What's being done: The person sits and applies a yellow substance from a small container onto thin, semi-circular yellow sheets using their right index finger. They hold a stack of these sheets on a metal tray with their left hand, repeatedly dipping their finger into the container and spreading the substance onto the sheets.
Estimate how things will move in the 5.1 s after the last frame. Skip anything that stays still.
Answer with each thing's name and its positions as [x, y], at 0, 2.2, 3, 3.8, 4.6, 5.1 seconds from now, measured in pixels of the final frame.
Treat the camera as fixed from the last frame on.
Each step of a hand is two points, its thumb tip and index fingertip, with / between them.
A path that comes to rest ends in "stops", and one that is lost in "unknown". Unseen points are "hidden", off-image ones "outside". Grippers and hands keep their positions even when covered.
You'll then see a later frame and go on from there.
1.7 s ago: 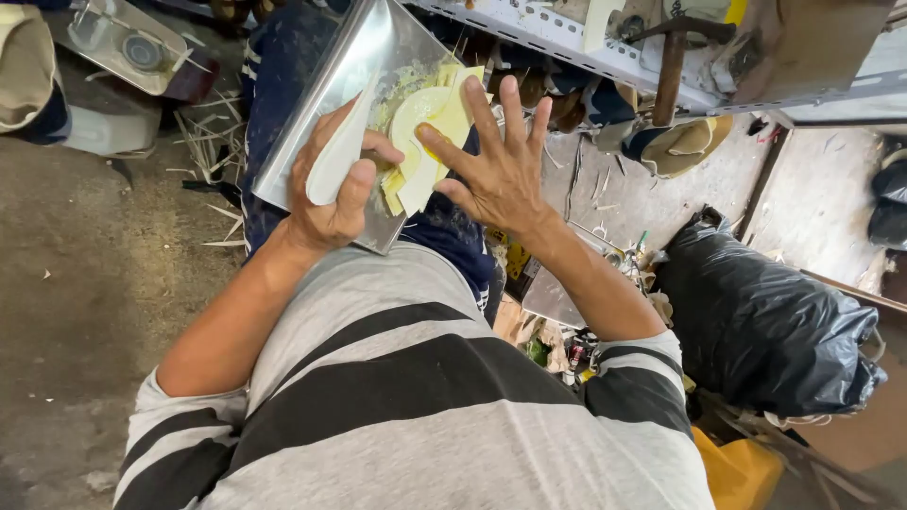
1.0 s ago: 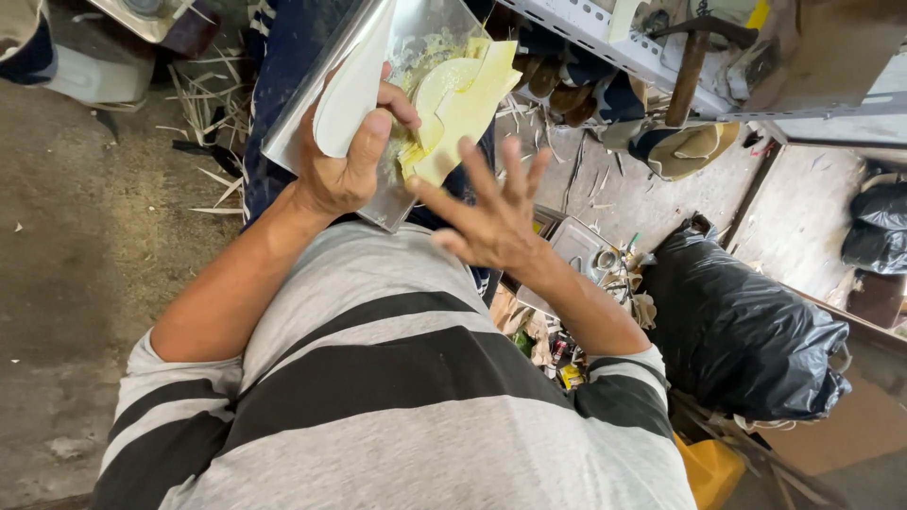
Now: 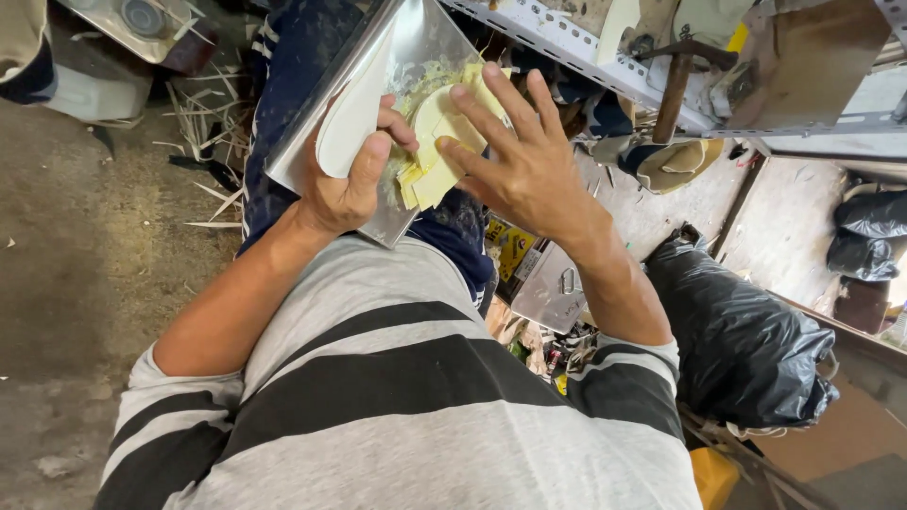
bunch of white semicircular sheets: [351, 113] [379, 124] [424, 142] [370, 128] [342, 124] [344, 122]
left hand: [384, 139]/[412, 135] [400, 149]/[397, 86] [429, 165]/[440, 113] [398, 151]/[402, 100] [373, 152]/[387, 119] [374, 149]/[406, 143]

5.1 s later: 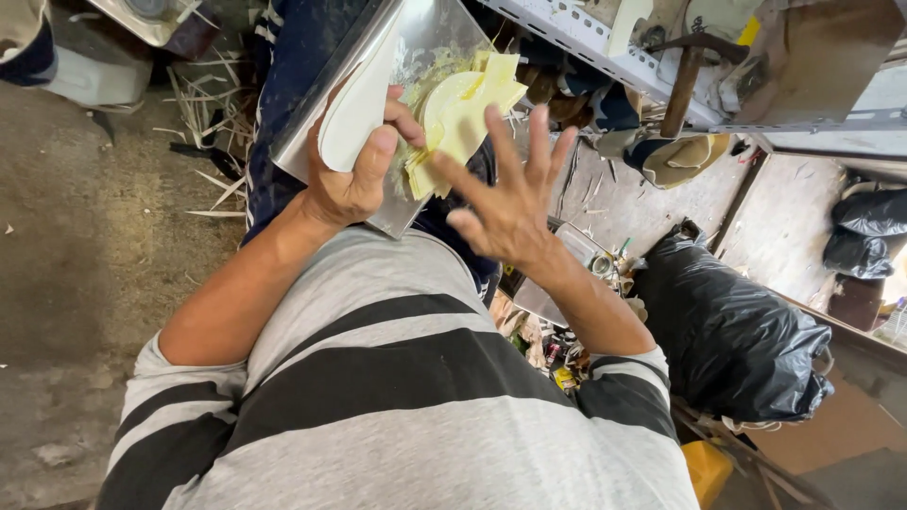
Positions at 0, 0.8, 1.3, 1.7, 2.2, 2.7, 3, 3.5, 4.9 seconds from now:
bunch of white semicircular sheets: [356, 106] [357, 101] [372, 89] [391, 96] [385, 93] [379, 89] [383, 92] [391, 113] [372, 93]
single white semicircular sheet: hidden hidden hidden hidden hidden hidden hidden [426, 83] [472, 113]
left hand: [387, 135]/[418, 129] [391, 129]/[415, 119] [396, 125]/[404, 169] [393, 128]/[399, 54] [386, 122]/[386, 45] [387, 129]/[379, 43] [387, 126]/[381, 40] [397, 140]/[374, 47] [397, 116]/[415, 111]
right hand: [444, 215]/[430, 151] [497, 94]/[480, 56] [516, 75]/[576, 1] [433, 105]/[492, 40] [440, 96]/[484, 60] [438, 96]/[509, 12] [448, 89]/[497, 55] [455, 100]/[499, 55] [597, 21]/outside

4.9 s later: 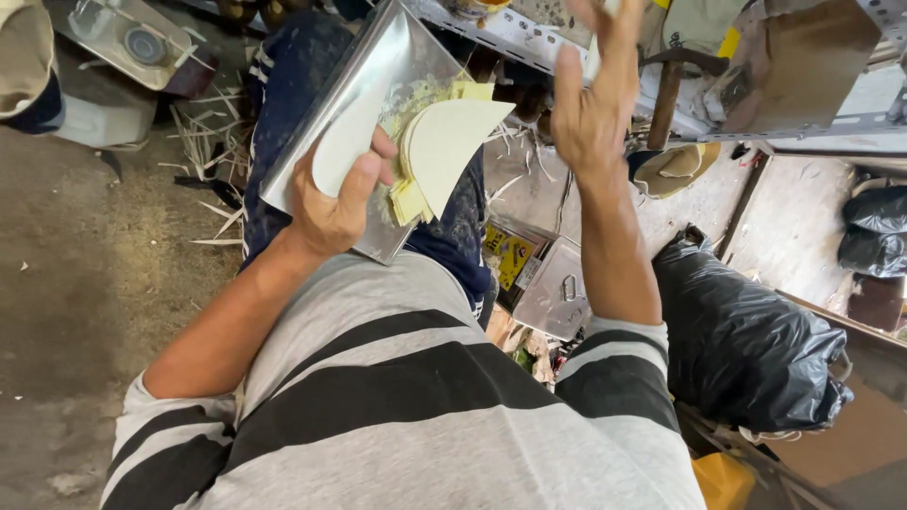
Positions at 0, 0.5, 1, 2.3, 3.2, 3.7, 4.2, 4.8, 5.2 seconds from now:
bunch of white semicircular sheets: [346, 135] [335, 110] [427, 200] [386, 157] [334, 170] [324, 128] [317, 126] [315, 130] [292, 110]
left hand: [369, 155]/[390, 148] [359, 140]/[389, 147] [423, 224]/[441, 161] [398, 182]/[406, 113] [347, 191]/[343, 125] [346, 158]/[357, 129] [342, 151]/[346, 112] [335, 155]/[333, 101] [315, 140]/[347, 128]

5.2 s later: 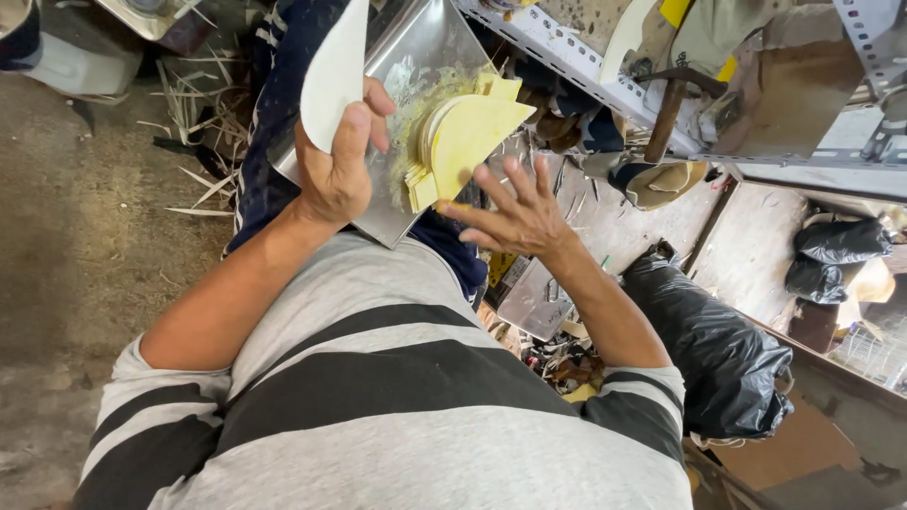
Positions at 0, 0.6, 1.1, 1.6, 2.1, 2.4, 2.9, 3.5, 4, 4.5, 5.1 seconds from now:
bunch of white semicircular sheets: [333, 78] [330, 73] [333, 75] [331, 70] [330, 79] [339, 84] [395, 123] [423, 132] [432, 134] [426, 124] [402, 106]
single white semicircular sheet: [468, 137] [468, 137] [468, 137] [565, 109] [466, 139] stops
left hand: [356, 113]/[383, 105] [357, 110]/[384, 137] [361, 109]/[388, 140] [356, 108]/[389, 112] [355, 114]/[387, 135] [361, 119]/[393, 127] [406, 145]/[416, 83] [428, 159]/[439, 94] [439, 156]/[451, 95] [437, 148]/[445, 78] [421, 132]/[428, 86]
right hand: [457, 240]/[445, 208] [498, 131]/[500, 71] [445, 207]/[455, 139] [607, 132]/[607, 136] [524, 126]/[525, 139] [522, 127]/[568, 82] unknown

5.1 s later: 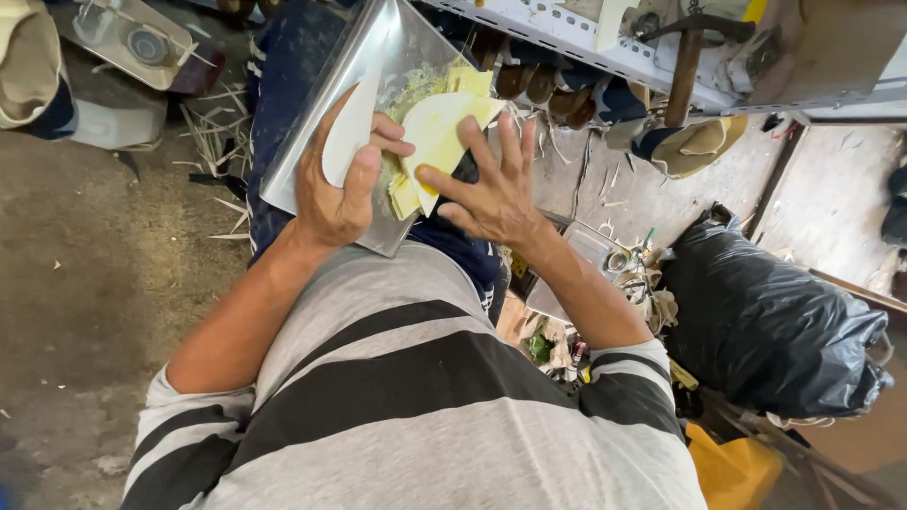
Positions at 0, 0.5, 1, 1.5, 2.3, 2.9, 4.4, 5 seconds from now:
bunch of white semicircular sheets: [350, 127] [325, 117] [319, 122] [313, 123] [308, 110] [304, 100] [355, 108] [481, 140]
curved notched white strip: [612, 18] [612, 18] [612, 18] [612, 18] [612, 18] [612, 18] [462, 86] [422, 201]
left hand: [369, 152]/[377, 102] [344, 144]/[341, 87] [337, 145]/[331, 86] [334, 149]/[329, 89] [330, 136]/[370, 156] [334, 134]/[367, 153] [440, 141]/[417, 128] [444, 168]/[484, 101]
right hand: [437, 213]/[426, 172] [465, 129]/[458, 71] [436, 161]/[448, 83] [422, 185]/[395, 130] [440, 239]/[432, 212] [585, 60]/outside [540, 149]/[669, 100] outside

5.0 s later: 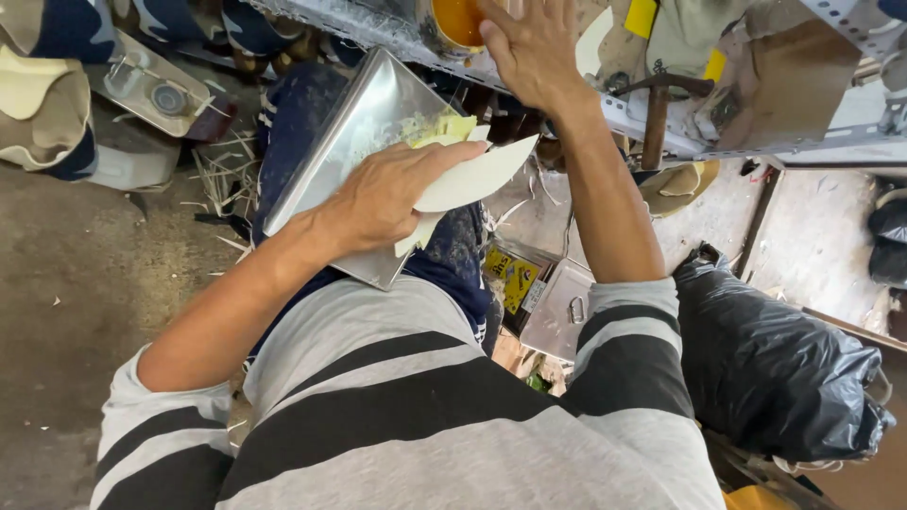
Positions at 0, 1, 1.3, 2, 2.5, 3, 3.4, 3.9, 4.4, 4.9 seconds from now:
bunch of white semicircular sheets: [475, 177] [445, 257] [440, 257] [373, 185] [353, 232] [299, 165] [296, 163] stops
curved notched white strip: [421, 231] [460, 168] [453, 175] [435, 186] stops
left hand: [441, 202]/[477, 143] [447, 275]/[430, 230] [447, 277]/[426, 231] [387, 210]/[388, 183] [360, 244]/[350, 209] [335, 184]/[341, 161] [330, 177]/[342, 155] [330, 177]/[351, 163] [328, 178]/[351, 165] [326, 178]/[355, 172]
right hand: [490, 24]/outside [590, 143]/[568, 82] [492, 183]/[470, 154] [472, 202]/[467, 151] [437, 220]/[428, 163] [423, 258]/[410, 209] [397, 288]/[385, 237] [429, 270]/[403, 220] [463, 174]/[469, 113] [433, 205]/[415, 187]

